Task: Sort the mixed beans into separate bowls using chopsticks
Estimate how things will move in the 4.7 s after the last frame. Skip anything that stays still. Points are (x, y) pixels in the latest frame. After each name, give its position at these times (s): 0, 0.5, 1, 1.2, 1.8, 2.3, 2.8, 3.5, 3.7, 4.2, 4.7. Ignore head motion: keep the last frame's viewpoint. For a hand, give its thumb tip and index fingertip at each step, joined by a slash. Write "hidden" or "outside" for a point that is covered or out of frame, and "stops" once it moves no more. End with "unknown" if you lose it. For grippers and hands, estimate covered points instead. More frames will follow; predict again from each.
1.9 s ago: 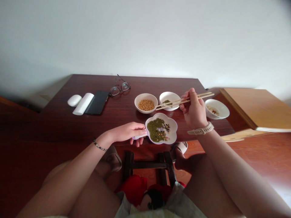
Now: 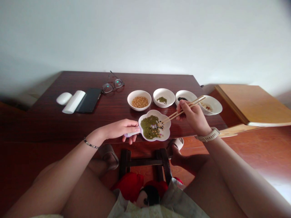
pair of wooden chopsticks: (183, 110) (184, 110) (181, 100) (179, 95) (178, 95) (182, 105) (182, 108) (182, 108) (183, 107) (184, 104) (180, 97)
right hand: (180, 100)/(178, 111) (182, 99)/(179, 110) (188, 85)/(185, 98) (188, 81)/(183, 94) (188, 79)/(179, 93) (181, 91)/(179, 107) (177, 96)/(177, 110) (179, 96)/(177, 109) (181, 95)/(178, 109) (186, 89)/(182, 103) (187, 81)/(185, 95)

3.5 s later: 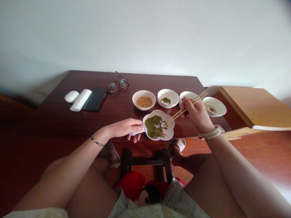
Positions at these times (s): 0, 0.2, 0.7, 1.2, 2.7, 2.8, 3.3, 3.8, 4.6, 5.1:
pair of wooden chopsticks: (186, 108) (187, 108) (188, 104) (184, 97) (189, 106) (189, 106) (187, 107) (187, 107) (189, 107) (184, 102)
right hand: (185, 96)/(182, 110) (186, 96)/(182, 110) (191, 89)/(187, 103) (192, 82)/(189, 95) (190, 92)/(182, 108) (189, 93)/(182, 109) (185, 96)/(181, 110) (185, 96)/(181, 110) (190, 91)/(184, 107) (191, 83)/(188, 99)

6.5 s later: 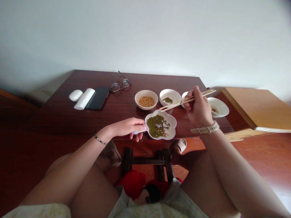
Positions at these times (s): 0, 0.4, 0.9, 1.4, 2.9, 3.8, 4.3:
pair of wooden chopsticks: (188, 100) (190, 104) (187, 106) (186, 107) (185, 109) stops
right hand: (196, 83)/(190, 97) (188, 91)/(185, 106) (184, 94)/(183, 110) (184, 95)/(183, 111) (182, 97)/(181, 111) (178, 98)/(179, 114) (180, 97)/(180, 112)

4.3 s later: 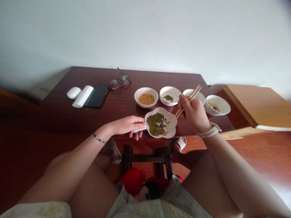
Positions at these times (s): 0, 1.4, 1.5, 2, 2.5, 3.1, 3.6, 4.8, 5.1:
pair of wooden chopsticks: (184, 107) (187, 106) (187, 105) (189, 99) (178, 88) (181, 103) (185, 108) (188, 108) (187, 108)
right hand: (181, 95)/(181, 109) (185, 93)/(183, 108) (185, 93)/(183, 108) (195, 79)/(193, 95) (188, 73)/(183, 87) (184, 86)/(182, 98) (184, 95)/(182, 108) (187, 96)/(185, 108) (187, 95)/(185, 109)

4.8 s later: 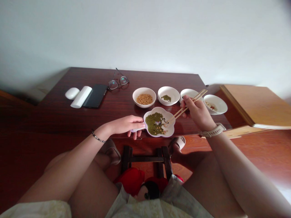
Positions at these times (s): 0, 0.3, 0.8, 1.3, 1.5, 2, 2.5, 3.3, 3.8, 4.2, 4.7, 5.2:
pair of wooden chopsticks: (186, 108) (185, 108) (187, 107) (183, 109) (183, 109) (182, 109) (180, 109) (179, 110) (184, 107) (187, 106) (183, 108) (183, 108)
right hand: (184, 95)/(182, 108) (184, 95)/(182, 108) (185, 94)/(183, 107) (181, 96)/(180, 109) (181, 97)/(179, 109) (181, 95)/(179, 108) (177, 98)/(177, 111) (176, 99)/(176, 111) (183, 94)/(181, 107) (186, 93)/(183, 107) (180, 96)/(179, 109) (181, 95)/(179, 109)

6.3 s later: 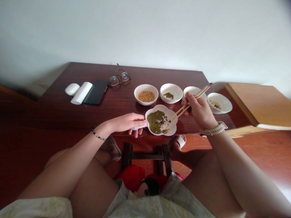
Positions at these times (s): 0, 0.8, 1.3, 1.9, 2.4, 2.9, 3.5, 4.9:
pair of wooden chopsticks: (188, 105) (183, 107) (182, 108) (181, 109) (178, 110) (176, 111) (175, 112) (181, 108)
right hand: (187, 92)/(184, 106) (182, 95)/(180, 108) (180, 96)/(179, 109) (179, 95)/(179, 108) (177, 95)/(176, 108) (174, 98)/(174, 111) (174, 98)/(174, 111) (182, 93)/(181, 107)

